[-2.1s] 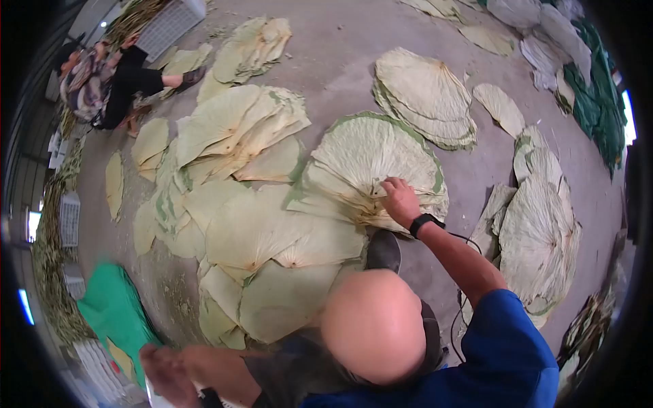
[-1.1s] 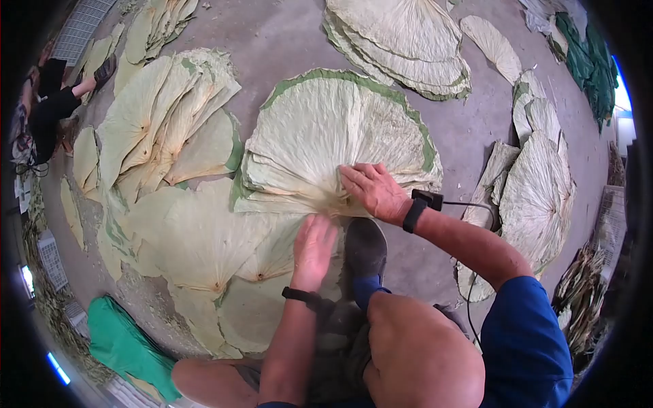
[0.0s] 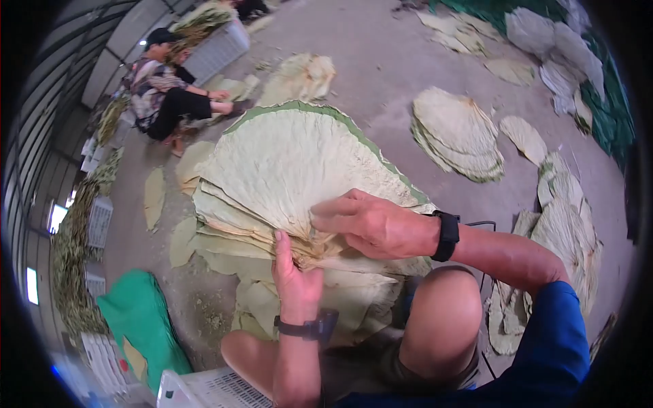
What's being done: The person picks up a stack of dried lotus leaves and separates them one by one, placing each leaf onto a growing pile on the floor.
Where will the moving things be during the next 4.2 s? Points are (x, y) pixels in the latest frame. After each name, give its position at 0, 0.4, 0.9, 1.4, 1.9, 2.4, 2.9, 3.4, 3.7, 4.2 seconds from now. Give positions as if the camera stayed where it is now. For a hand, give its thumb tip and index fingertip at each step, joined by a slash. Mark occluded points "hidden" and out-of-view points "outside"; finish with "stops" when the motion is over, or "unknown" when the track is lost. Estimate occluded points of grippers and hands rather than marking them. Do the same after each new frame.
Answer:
stack of dried lotus leaves: (301, 184) (199, 249) (178, 291) (184, 292) (207, 276) (200, 288) (206, 279) (202, 293) stops
left hand: (276, 232)/(289, 213) (201, 295)/(211, 268) (193, 325)/(202, 300) (208, 332)/(213, 302) (233, 321)/(225, 303) (217, 324)/(218, 298) (219, 318)/(225, 294) (202, 323)/(222, 289) (212, 329)/(236, 297) (234, 326)/(235, 299)
right hand: (347, 239)/(320, 222) (275, 320)/(233, 305) (252, 344)/(220, 324) (251, 335)/(229, 318) (262, 327)/(242, 309) (275, 332)/(235, 305) (275, 329)/(246, 310) (272, 335)/(251, 304) (269, 327)/(266, 309) (273, 325)/(278, 311)

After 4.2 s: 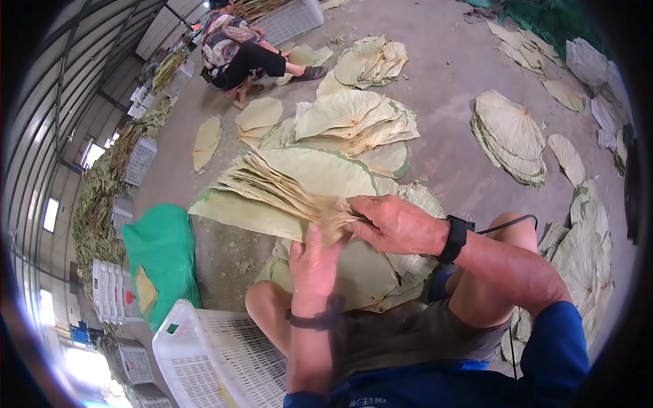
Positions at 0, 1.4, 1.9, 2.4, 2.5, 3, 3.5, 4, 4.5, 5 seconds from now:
stack of dried lotus leaves: (288, 192) (282, 194) (277, 195) (280, 194) (283, 191) (283, 180) (270, 177) (262, 178) (244, 178) (252, 180)
left hand: (311, 224)/(313, 205) (284, 228)/(306, 212) (285, 228)/(308, 211) (269, 226)/(298, 202) (268, 228)/(296, 201) (302, 247)/(298, 233) (338, 241)/(332, 226) (347, 249)/(333, 229) (328, 252)/(322, 230) (318, 246)/(304, 224)
right hand: (353, 226)/(358, 216) (347, 246)/(335, 206) (346, 241)/(335, 206) (349, 241)/(331, 213) (344, 241)/(325, 215) (343, 257)/(317, 237) (348, 217)/(330, 199) (351, 230)/(325, 191) (324, 262)/(312, 193) (320, 237)/(314, 193)

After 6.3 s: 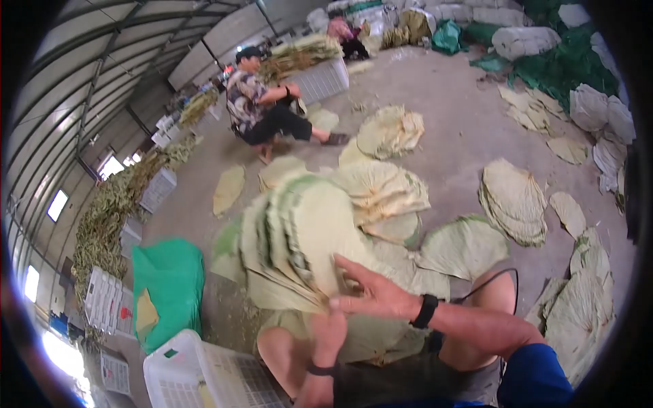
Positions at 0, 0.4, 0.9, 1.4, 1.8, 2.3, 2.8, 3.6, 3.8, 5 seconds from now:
stack of dried lotus leaves: (294, 245) (298, 239) (298, 237) (299, 237) (305, 237) (308, 240) (332, 237) (314, 242) (324, 237) (289, 257)
left hand: (336, 296)/(329, 287) (333, 298)/(350, 290) (331, 296)/(351, 289) (332, 293)/(345, 278) (340, 289)/(348, 278) (350, 301)/(346, 285) (366, 294)/(364, 294) (360, 292)/(350, 277) (368, 292)/(365, 278) (324, 321)/(321, 308)
right hand: (339, 302)/(342, 258) (343, 305)/(349, 252) (340, 299)/(349, 250) (348, 286)/(351, 253) (350, 282)/(355, 251) (360, 279)/(350, 275) (393, 253)/(387, 250) (361, 283)/(348, 265) (365, 282)/(352, 275) (333, 349)/(325, 301)

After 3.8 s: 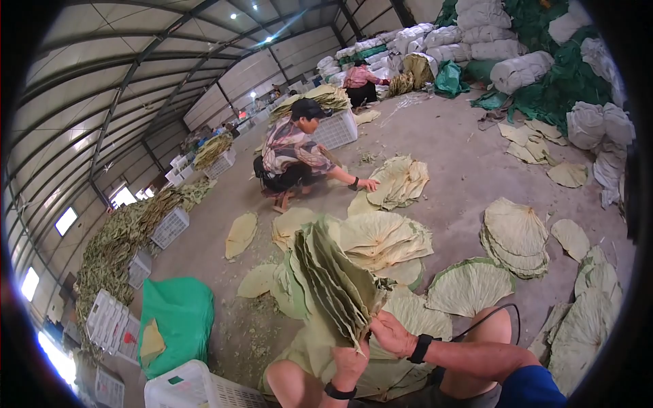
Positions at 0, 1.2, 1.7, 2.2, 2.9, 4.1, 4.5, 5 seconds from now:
stack of dried lotus leaves: (329, 284) (298, 299) (304, 323) (352, 337) (361, 339) (409, 269) (423, 260) (421, 254)
left hand: (366, 329)/(362, 318) (327, 354)/(325, 342) (315, 363)/(315, 352) (314, 366)/(322, 356) (316, 366)/(323, 356) (410, 314)/(403, 305) (391, 333)/(383, 331) (374, 322)/(367, 317)
right hand: (362, 320)/(352, 315) (333, 375)/(327, 333) (396, 278)/(394, 252) (404, 292)/(387, 274) (411, 290)/(399, 285) (450, 241)/(449, 236) (454, 238)/(453, 236) (446, 230)/(446, 227)

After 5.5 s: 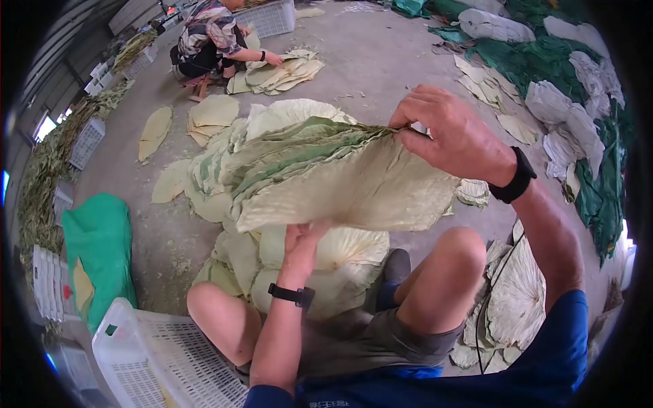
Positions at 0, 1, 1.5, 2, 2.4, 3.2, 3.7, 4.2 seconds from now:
stack of dried lotus leaves: (337, 178) (270, 170) (320, 185) (301, 181) (283, 178) (306, 186) (290, 183) (325, 178)
left hand: (327, 222)/(309, 196) (306, 235)/(305, 225) (335, 251)/(325, 226) (342, 266)/(325, 235) (310, 260)/(314, 243) (308, 255)/(317, 248) (310, 269)/(298, 253) (370, 265)/(311, 213)
right hand: (409, 132)/(406, 125) (346, 177)/(354, 144) (357, 219)/(333, 206) (350, 215)/(326, 204) (353, 226)/(327, 192) (337, 241)/(328, 245) (337, 231)/(323, 240) (349, 251)/(332, 247)

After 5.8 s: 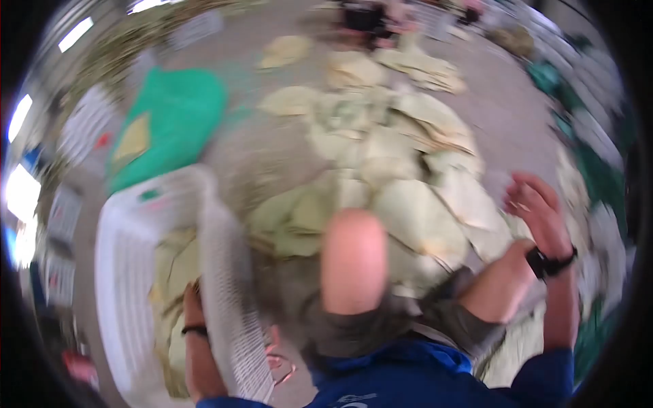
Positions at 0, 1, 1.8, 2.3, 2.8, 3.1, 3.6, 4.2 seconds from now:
green-rimmed dried lotus leaf: (491, 241) (491, 241) (491, 241) (491, 241) (491, 241) (491, 241) (484, 233) (484, 196)
pale lotus leaf with green flecks: hidden (474, 197) (452, 177) (443, 161) (432, 151) (446, 151) (447, 153) (455, 145)
pale fan-shaped lotus leaf: hidden (505, 154) (505, 154) (478, 176) (492, 158) (496, 166) (490, 173) (502, 171)
left hand: (190, 284)/(204, 278) (477, 163)/(477, 170) (448, 196)/(442, 197) (437, 177)/(433, 174) (444, 183)/(442, 183) (453, 176)/(451, 182) (454, 188)/(442, 181) (466, 194)/(459, 192)
right hand: (530, 188)/(517, 178) (465, 221)/(475, 206) (458, 212)/(459, 205) (457, 208)/(456, 200) (461, 203)/(461, 191) (456, 212)/(457, 196) (485, 257)/(491, 245) (492, 217)/(494, 210)

